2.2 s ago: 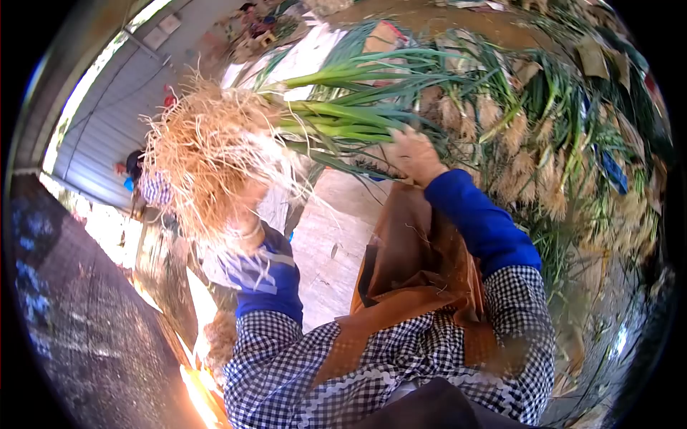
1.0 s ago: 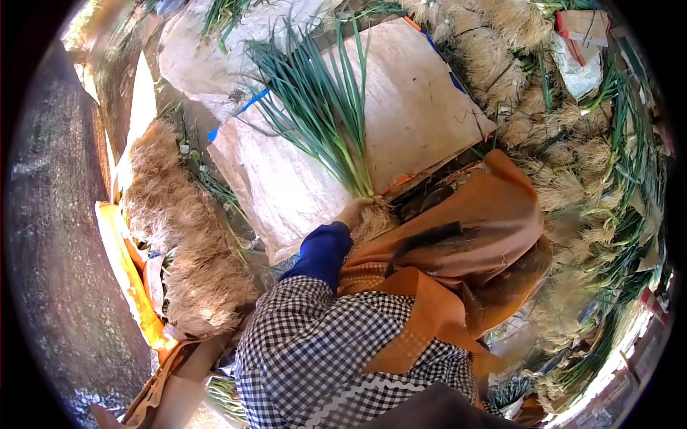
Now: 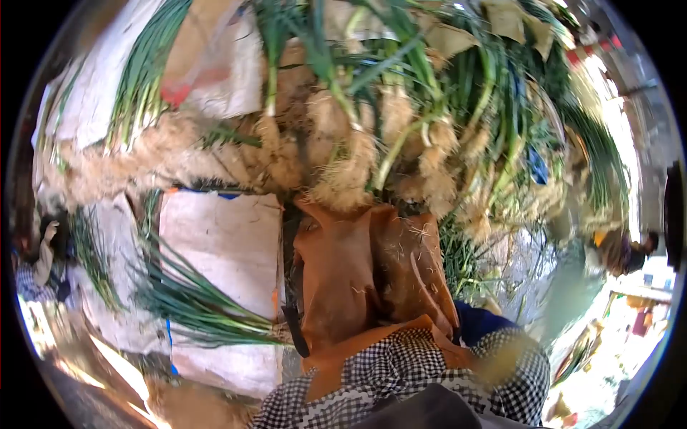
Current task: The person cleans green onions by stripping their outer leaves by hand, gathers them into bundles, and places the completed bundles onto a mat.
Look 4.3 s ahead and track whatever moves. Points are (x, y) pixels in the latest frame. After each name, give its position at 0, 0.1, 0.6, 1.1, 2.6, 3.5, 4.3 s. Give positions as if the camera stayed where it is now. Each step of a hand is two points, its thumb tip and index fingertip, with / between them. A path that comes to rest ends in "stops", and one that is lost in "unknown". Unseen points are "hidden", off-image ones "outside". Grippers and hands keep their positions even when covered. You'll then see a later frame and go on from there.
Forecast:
bundle of green onions: (502, 172) (502, 172) (506, 154) (491, 148) (475, 156) (460, 177) (483, 127)
left hand: (286, 346)/(285, 345) (270, 336)/(266, 336) (270, 327)/(254, 323) (485, 247)/(479, 231) (472, 226)/(477, 232) (482, 267)/(481, 261) (517, 226)/(518, 222)
right hand: (421, 284)/(422, 286) (429, 283)/(431, 285) (501, 187)/(505, 191) (492, 219)/(489, 217) (501, 267)/(501, 271) (500, 216)/(492, 217) (527, 153)/(525, 157)

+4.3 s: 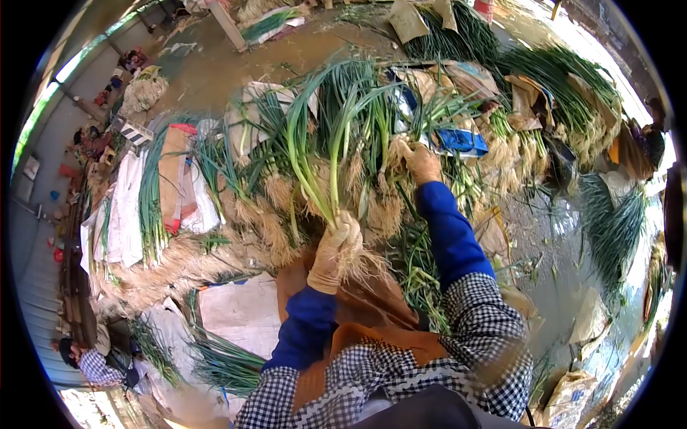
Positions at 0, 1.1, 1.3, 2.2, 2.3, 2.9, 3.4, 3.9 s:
bundle of green onions: (322, 166) (366, 198) (368, 196) (365, 201) (365, 198) (371, 204) stops
left hand: (345, 226)/(348, 222) (389, 254)/(390, 251) (388, 253)/(392, 253) (376, 254)/(386, 253) (375, 253)/(385, 254) (393, 261)/(386, 253) (392, 261)/(385, 254) (387, 260)/(381, 255)
right hand: (402, 149)/(415, 150) (433, 259)/(436, 263) (432, 235)/(428, 240) (411, 212)/(398, 210) (402, 202)/(385, 204) (388, 246)/(385, 234) (425, 242)/(427, 234) (453, 284)/(458, 289)

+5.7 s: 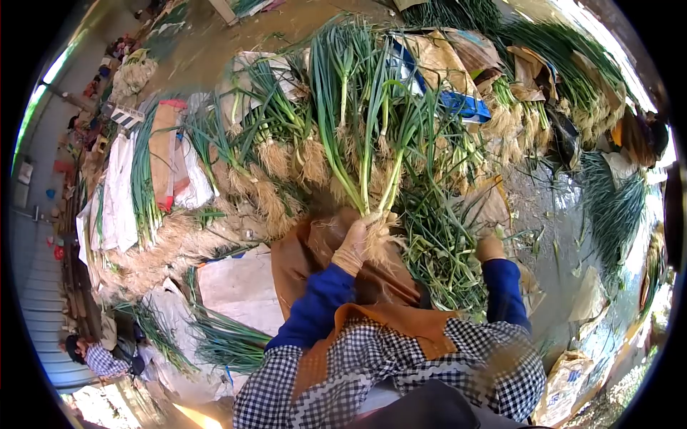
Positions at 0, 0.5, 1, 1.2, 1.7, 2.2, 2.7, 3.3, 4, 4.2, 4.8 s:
bundle of green onions: (363, 159) (276, 112) (299, 155) (304, 162) (328, 182) (336, 184) (339, 183) (343, 187) (343, 186) (341, 185) (333, 184)
left hand: (376, 213)/(387, 213) (305, 175)/(312, 142) (364, 210)/(364, 198) (370, 215)/(370, 204) (396, 230)/(398, 229) (391, 242)/(394, 239) (393, 238)/(394, 234) (392, 240)/(395, 238) (392, 237)/(397, 236) (390, 237)/(395, 236) (382, 231)/(384, 231)
right hand: (464, 239)/(467, 240) (382, 130)/(396, 124) (389, 122)/(405, 124) (394, 136)/(397, 142) (398, 212)/(406, 221) (396, 185)/(392, 193) (427, 220)/(431, 226) (410, 208)/(409, 224) (409, 178)/(392, 191) (402, 191)/(390, 200) (389, 220)/(391, 218)

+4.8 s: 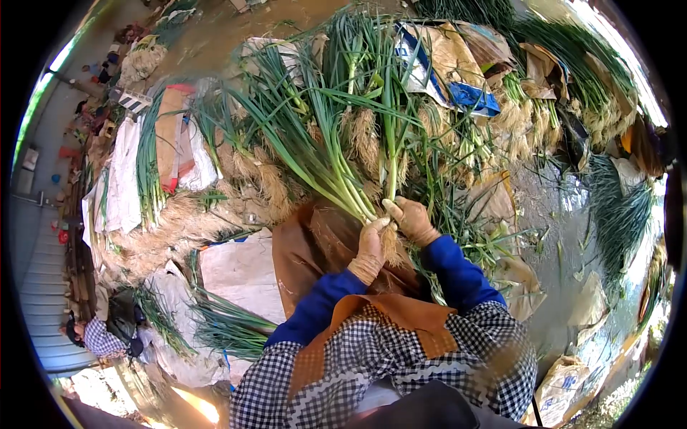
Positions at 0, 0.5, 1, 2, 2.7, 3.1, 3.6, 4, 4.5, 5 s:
bundle of green onions: (336, 169) (339, 168) (336, 169) (335, 169) (337, 173) (324, 163) (250, 126) (324, 177) (331, 183) (336, 183)
left hand: (383, 219)/(386, 219) (382, 218)/(388, 214) (379, 222)/(384, 221) (386, 222)/(390, 222) (384, 221)/(388, 218) (372, 220)/(375, 222) (292, 200)/(291, 194) (400, 230)/(402, 222) (398, 232)/(398, 224) (395, 228)/(395, 219)
right hand: (391, 208)/(393, 206) (410, 205)/(399, 197) (386, 218)/(386, 219) (394, 156)/(397, 151) (465, 241)/(471, 244) (372, 208)/(373, 210) (389, 121)/(403, 119) (411, 192)/(411, 191) (421, 183)/(422, 183) (440, 219)/(440, 229)

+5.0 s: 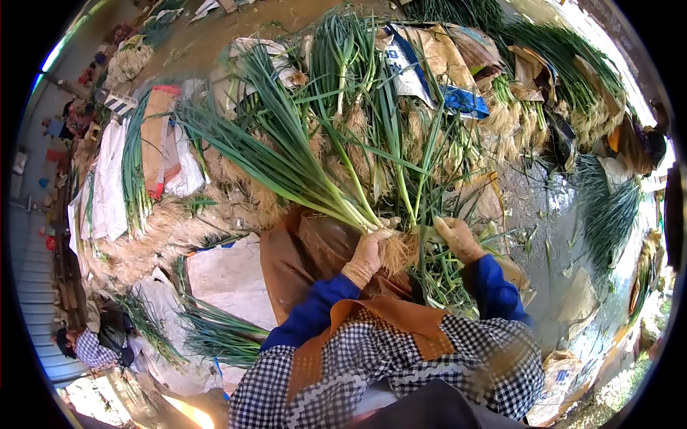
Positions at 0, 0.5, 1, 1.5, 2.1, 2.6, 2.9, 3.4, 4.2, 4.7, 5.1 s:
bundle of green onions: (327, 188) (332, 190) (328, 185) (333, 182) (327, 180) (236, 156) (110, 178) (260, 190) (305, 193) (317, 195) (315, 196)
left hand: (388, 232)/(388, 223) (387, 235)/(395, 230) (383, 234)/(392, 227) (385, 232)/(397, 217) (375, 221)/(387, 216) (229, 221)/(236, 219) (122, 302)/(120, 306) (323, 194)/(330, 181) (386, 226)/(386, 217) (402, 237)/(399, 226) (390, 232)/(391, 220)
right hand: (433, 222)/(433, 232) (405, 278)/(407, 276) (387, 203)/(378, 210) (406, 230)/(392, 231) (391, 211)/(390, 183) (430, 222)/(434, 217) (370, 113)/(376, 108) (414, 181)/(411, 174) (400, 203)/(404, 210) (388, 189)/(393, 174) (454, 223)/(456, 224)

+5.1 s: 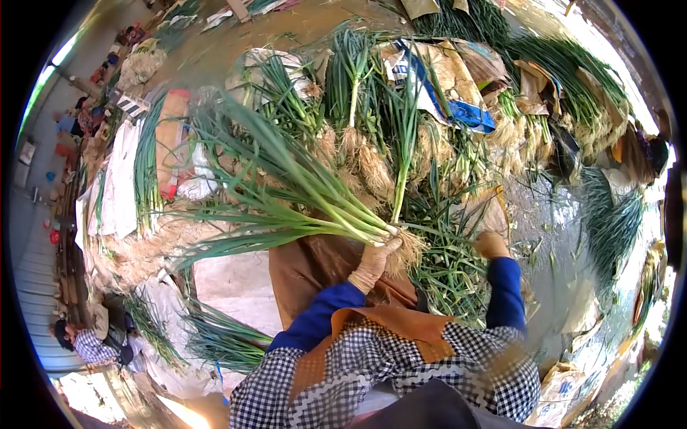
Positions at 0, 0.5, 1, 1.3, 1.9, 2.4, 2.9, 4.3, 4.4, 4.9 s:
bundle of green onions: (327, 204) (320, 202) (310, 193) (307, 194) (284, 186) (314, 197) (306, 193) (138, 282) (128, 335) (151, 302)
left hand: (398, 241)/(400, 229) (392, 236)/(397, 227) (362, 217)/(366, 207) (361, 223)/(370, 213) (338, 211)/(345, 186) (368, 234)/(378, 223) (344, 231)/(356, 218) (86, 355)/(84, 303) (84, 367)/(75, 317) (120, 337)/(119, 295)
right hand: (461, 234)/(462, 235) (399, 161)/(400, 164) (457, 252)/(463, 254) (371, 189)/(366, 187) (349, 128)/(361, 126) (392, 188)/(377, 190) (438, 202)/(441, 208) (205, 151)/(201, 159) (276, 121)/(270, 139) (251, 262)/(262, 278)

